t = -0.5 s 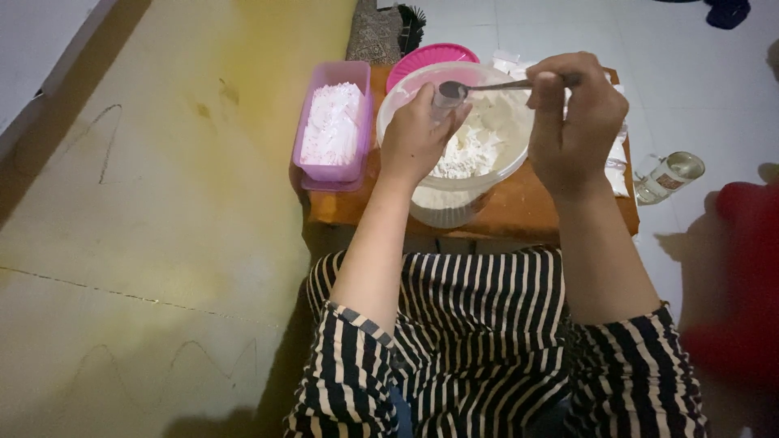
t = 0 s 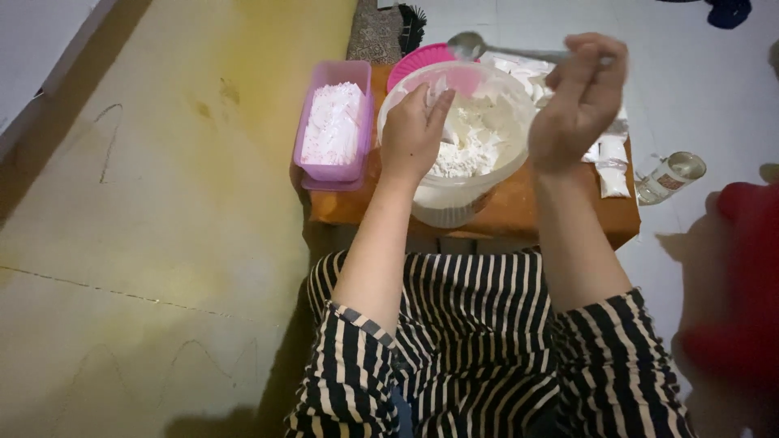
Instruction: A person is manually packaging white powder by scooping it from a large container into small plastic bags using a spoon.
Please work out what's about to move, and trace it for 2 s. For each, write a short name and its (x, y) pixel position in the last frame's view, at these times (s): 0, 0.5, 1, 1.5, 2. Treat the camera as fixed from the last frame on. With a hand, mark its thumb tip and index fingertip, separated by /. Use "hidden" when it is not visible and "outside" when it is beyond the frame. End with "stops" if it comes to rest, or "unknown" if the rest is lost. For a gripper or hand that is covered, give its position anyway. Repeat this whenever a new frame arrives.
metal spoon: (517, 52) (476, 99) (472, 106) (484, 94) (478, 122)
left hand: (451, 92)/(440, 97) (460, 96)/(435, 93) (448, 90)/(432, 83) (450, 92)/(430, 104) (452, 92)/(431, 95)
right hand: (590, 53)/(568, 44) (493, 76)/(485, 84) (487, 81)/(484, 87) (498, 75)/(494, 79) (493, 80)/(494, 94)

